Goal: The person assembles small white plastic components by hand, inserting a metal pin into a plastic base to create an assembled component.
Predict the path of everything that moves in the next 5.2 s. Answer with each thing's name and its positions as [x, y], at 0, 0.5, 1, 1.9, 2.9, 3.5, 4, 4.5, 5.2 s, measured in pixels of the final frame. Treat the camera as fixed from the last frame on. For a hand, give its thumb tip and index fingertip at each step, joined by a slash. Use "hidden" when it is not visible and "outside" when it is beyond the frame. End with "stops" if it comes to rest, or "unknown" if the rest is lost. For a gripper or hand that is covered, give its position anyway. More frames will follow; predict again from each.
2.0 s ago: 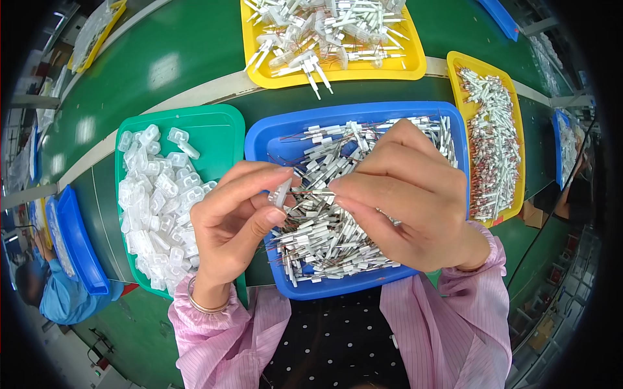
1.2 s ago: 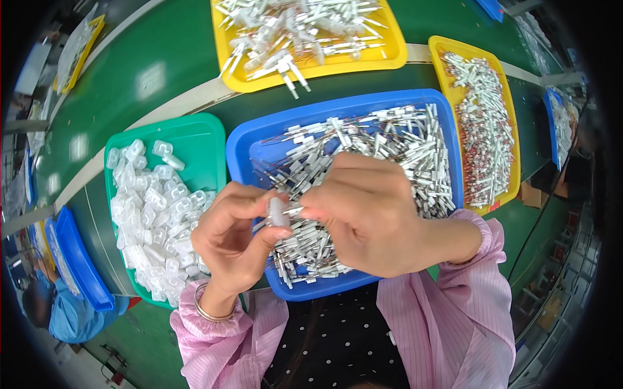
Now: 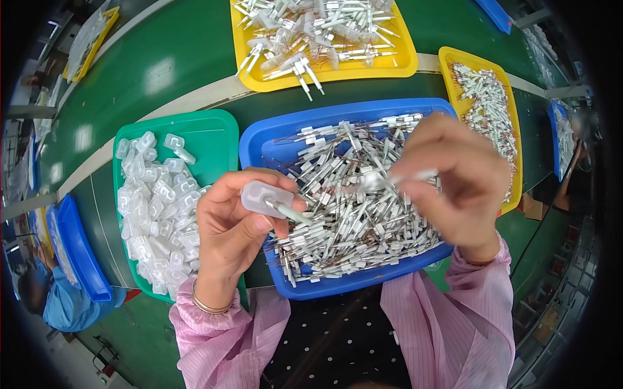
translucent plastic base: [266, 198] [263, 198] [267, 200] [276, 202] outside hidden hidden hidden hidden
translucent plastic base: [184, 155] [184, 155] [184, 155] [184, 155] hidden [209, 148] [201, 159] [216, 189] [265, 183]
white ceramic pin with wire: [289, 211] [299, 205] [315, 203] [323, 199] outside hidden hidden hidden hidden
white ceramic pin with red wire: [389, 180] [350, 201] [337, 215] [332, 204] outside hidden hidden hidden hidden
white ceramic pin with wire: hidden hidden hidden hidden hidden hidden hidden [312, 202] [323, 188]
left hand: [269, 216]/[271, 175] [262, 218]/[266, 176] [274, 217]/[266, 179] [285, 222]/[278, 195] [181, 166]/[182, 144] [208, 162]/[207, 146] [203, 160]/[210, 154] [190, 197]/[211, 153] [269, 196]/[268, 149]
right hand: [405, 172]/[402, 157] [368, 206]/[362, 189] [365, 220]/[361, 207] [321, 215]/[316, 200] outside/[369, 3] outside [333, 182]/[325, 177] [331, 200]/[321, 195] [348, 191]/[340, 177]

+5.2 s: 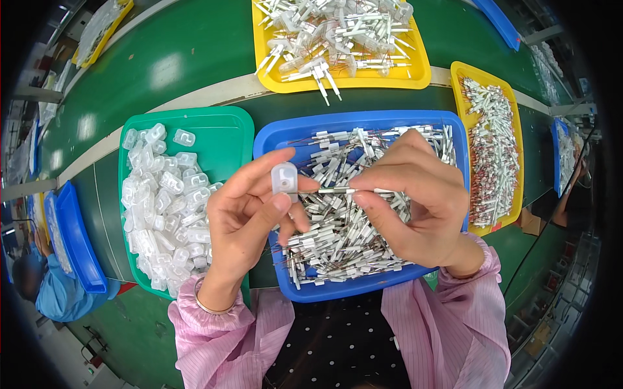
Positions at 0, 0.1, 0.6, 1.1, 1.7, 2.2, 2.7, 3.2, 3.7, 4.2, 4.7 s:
translucent plastic base: [284, 182] [290, 184] [296, 185] [304, 185] [313, 199] [295, 194] [293, 184] [286, 179] [290, 192] [299, 200] [300, 198]
white ceramic pin with wire: [343, 191] [342, 187] [346, 196] [347, 200] [328, 201] [309, 198] [307, 183] [302, 176] [316, 194] [339, 208] [349, 199]
white ceramic pin with red wire: hidden hidden hidden hidden hidden hidden hidden [469, 85] [364, 194] [362, 229] [343, 204]
left hand: [287, 195]/[288, 149] [282, 193]/[289, 146] [284, 200]/[295, 156] [289, 201]/[298, 158] [310, 219]/[307, 188] [280, 213]/[268, 178] [277, 199]/[269, 168] [268, 188]/[281, 159] [285, 215]/[289, 175] [298, 224]/[296, 184] [306, 223]/[297, 190]
right hand: [365, 195]/[361, 181] [367, 192]/[362, 178] [371, 200]/[366, 188] [363, 203]/[358, 191] [339, 200]/[340, 196] [400, 160]/[402, 150] [477, 99]/[475, 94] [477, 100]/[477, 93] [385, 202]/[380, 189] [359, 223]/[355, 213] [332, 215]/[335, 203]

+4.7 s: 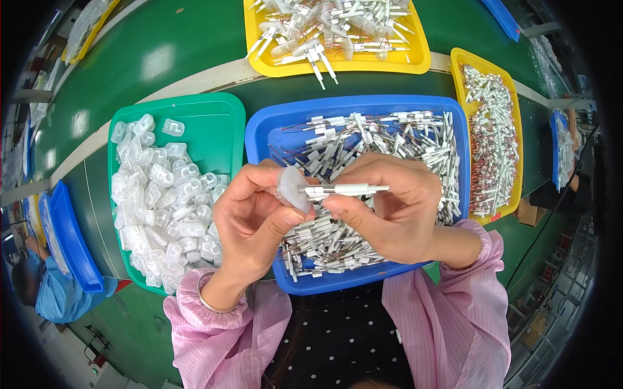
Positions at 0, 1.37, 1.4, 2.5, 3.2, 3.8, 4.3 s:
translucent plastic base: [173, 127] [184, 121] [184, 117] [265, 192] [277, 192] [290, 190] [299, 189]
white ceramic pin with wire: hidden hidden hidden [362, 190] [341, 195] [344, 170] [329, 187]
left hand: [302, 214]/[292, 179] [185, 128]/[180, 112] [186, 125]/[180, 108] [247, 205]/[265, 141] [269, 210]/[277, 149] [291, 209]/[288, 158] [299, 210]/[297, 167]
right hand: [330, 206]/[332, 192] outside outside [371, 191]/[375, 178] [373, 201]/[372, 187] [366, 174]/[356, 157] [352, 179]/[341, 172]

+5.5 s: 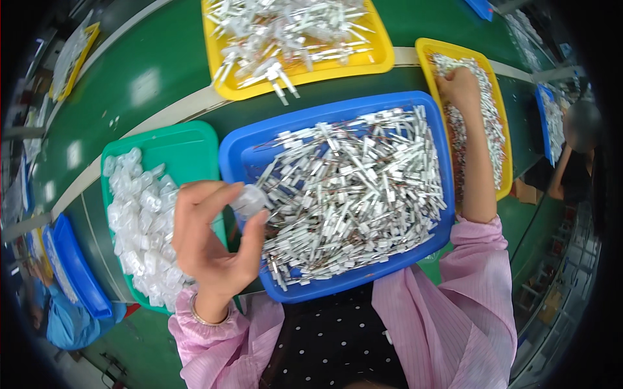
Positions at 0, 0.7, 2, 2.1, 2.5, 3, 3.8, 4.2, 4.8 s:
translucent plastic base: [249, 201] [241, 188] [256, 205] [253, 202] [253, 196] [252, 194] [258, 196] [262, 195] [304, 248]
white ceramic pin with wire: hidden [285, 191] [300, 202] [298, 191] [294, 181] [291, 174] [300, 181] [307, 187] [294, 223]
white ceramic pin with red wire: hidden [405, 144] [309, 209] [307, 204] [298, 188] [296, 186] [302, 187] [305, 194] hidden
left hand: [255, 210]/[237, 187] [248, 207]/[232, 172] [265, 226]/[254, 180] [261, 225]/[254, 184] [262, 219]/[250, 180] [260, 212]/[247, 176] [269, 213]/[255, 181] [278, 218]/[256, 178] [315, 278]/[226, 266]
right hand: [442, 80]/[449, 86] [411, 145]/[413, 126] [311, 215]/[300, 201] [309, 212]/[299, 198] [307, 203]/[296, 192] [303, 200]/[291, 183] [288, 202]/[286, 193] [291, 204]/[289, 195] [315, 240]/[286, 234]

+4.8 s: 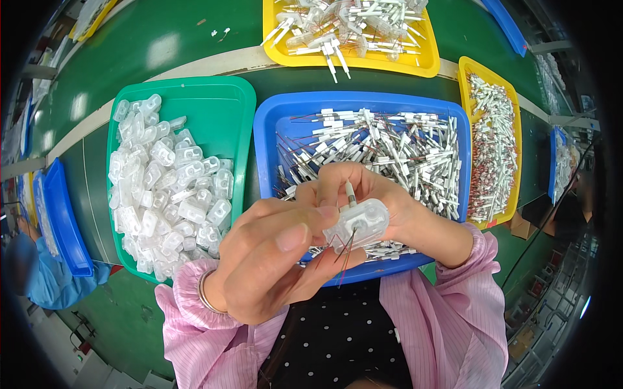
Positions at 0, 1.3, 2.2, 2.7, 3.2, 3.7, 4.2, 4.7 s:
translucent plastic base: hidden [165, 125] [265, 165] [277, 167] [283, 178] [299, 185] [264, 178] [254, 158]
white ceramic pin with wire: hidden hidden [369, 171] [333, 170] [315, 173] [325, 182] [297, 177] [288, 152]
left hand: [350, 261]/[298, 226] [164, 136]/[157, 114] [252, 183]/[264, 123] [270, 184]/[277, 130] [281, 192]/[292, 153] [295, 198]/[300, 167] [268, 191]/[260, 157] [255, 172]/[250, 139]
right hand: [363, 218]/[335, 207] outside [375, 160]/[377, 142] [357, 183]/[359, 165] [353, 198]/[340, 174] [342, 181]/[343, 177] [377, 150]/[376, 134] [481, 97]/[481, 90]

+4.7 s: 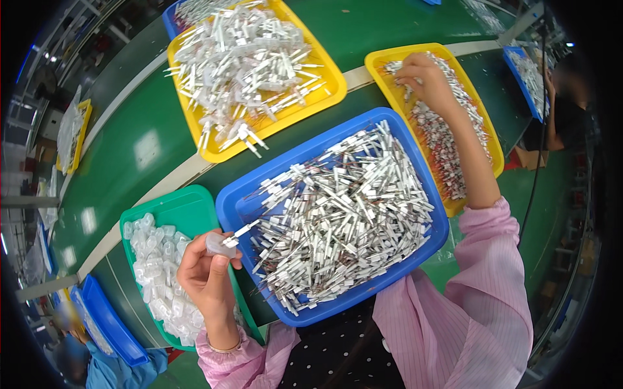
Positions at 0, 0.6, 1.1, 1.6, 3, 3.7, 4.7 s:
translucent plastic base: [220, 244] [230, 243] [226, 244] [236, 248] [253, 224] hidden hidden
white ceramic pin with wire: [241, 231] [245, 236] [236, 233] [264, 236] [278, 205] hidden hidden
white ceramic pin with red wire: [394, 70] [281, 229] [269, 239] [269, 258] [287, 210] hidden hidden
left hand: [223, 254]/[214, 232] [232, 258]/[230, 225] [223, 260]/[226, 227] [243, 262]/[231, 233] [218, 232]/[204, 209] [158, 233]/[148, 218] [200, 259]/[207, 227]
right hand: [407, 80]/[403, 74] [288, 240]/[277, 232] [289, 234]/[276, 232] [301, 266]/[285, 252] [276, 222]/[280, 219] [241, 9]/[266, 8] [276, 228]/[268, 218]

